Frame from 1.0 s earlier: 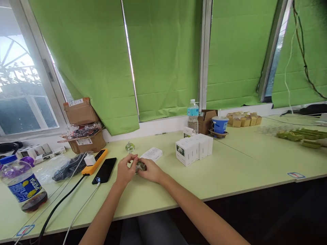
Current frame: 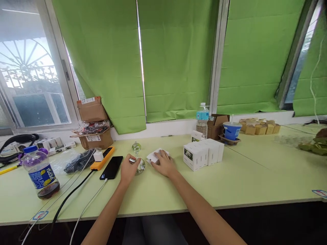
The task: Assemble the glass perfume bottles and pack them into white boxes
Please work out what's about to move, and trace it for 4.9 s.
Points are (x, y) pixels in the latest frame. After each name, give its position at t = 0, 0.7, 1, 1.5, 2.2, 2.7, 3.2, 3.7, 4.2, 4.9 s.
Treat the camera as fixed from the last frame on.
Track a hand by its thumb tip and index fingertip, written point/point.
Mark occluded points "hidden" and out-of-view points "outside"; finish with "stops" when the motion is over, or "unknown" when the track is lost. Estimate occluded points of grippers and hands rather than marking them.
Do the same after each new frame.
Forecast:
round glass perfume bottle: (140, 166) (149, 169) (146, 166) (148, 162) (146, 163) (144, 165) hidden hidden hidden hidden
small white printed box: (157, 157) (156, 157) (156, 157) (156, 155) (155, 157) (155, 159) (152, 158) (148, 157) (147, 162) (152, 162)
left hand: (140, 159)/(136, 161) (152, 178)/(150, 164) (150, 172)/(147, 164) (152, 168)/(149, 161) (151, 167)/(147, 164) (149, 166)/(146, 164) (151, 166)/(148, 155) (148, 159)/(144, 154) (146, 160)/(139, 152) (146, 166)/(150, 159)
right hand: (152, 162)/(154, 154) (156, 161)/(152, 155) (156, 161)/(152, 155) (156, 160)/(152, 154) (152, 157)/(150, 161) (149, 159)/(148, 164) (158, 151)/(157, 156) (157, 151)/(152, 150) (150, 159)/(151, 148) (152, 162)/(156, 158)

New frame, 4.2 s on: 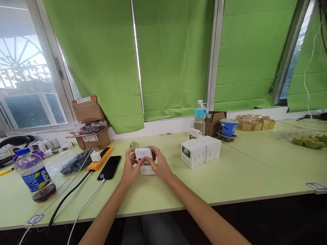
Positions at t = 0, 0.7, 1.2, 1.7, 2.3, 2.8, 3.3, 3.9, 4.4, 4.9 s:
left hand: (144, 160)/(137, 151) (145, 165)/(148, 158) (145, 165)/(148, 156) (145, 163)/(141, 151) (142, 159)/(143, 152) (142, 160)/(142, 153) (142, 160)/(143, 152) (142, 160)/(140, 152) (145, 166)/(146, 158) (142, 164)/(140, 155)
right hand: (148, 158)/(149, 147) (150, 161)/(154, 157) (150, 160)/(149, 156) (149, 161)/(151, 150) (149, 154)/(155, 152) (152, 152)/(151, 149) (153, 155)/(155, 156) (157, 155)/(157, 156) (158, 148)/(157, 156) (152, 153)/(155, 151)

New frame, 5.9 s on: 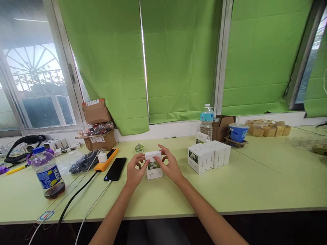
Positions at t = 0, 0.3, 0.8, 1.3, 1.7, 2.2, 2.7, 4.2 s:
small white printed box: (154, 166) (154, 167) (153, 167) (153, 167) (153, 170) (163, 172) (163, 175) (161, 175)
left hand: (149, 161)/(144, 156) (149, 161)/(147, 154) (151, 164)/(151, 157) (151, 165)/(151, 158) (154, 167)/(152, 160) (163, 178)/(164, 164) (168, 184)/(160, 158) (166, 185)/(161, 163)
right hand: (157, 158)/(158, 147) (157, 157)/(154, 155) (154, 160)/(154, 157) (154, 162)/(154, 152) (150, 169)/(149, 156) (161, 165)/(156, 159) (163, 165)/(157, 160) (160, 169)/(155, 157)

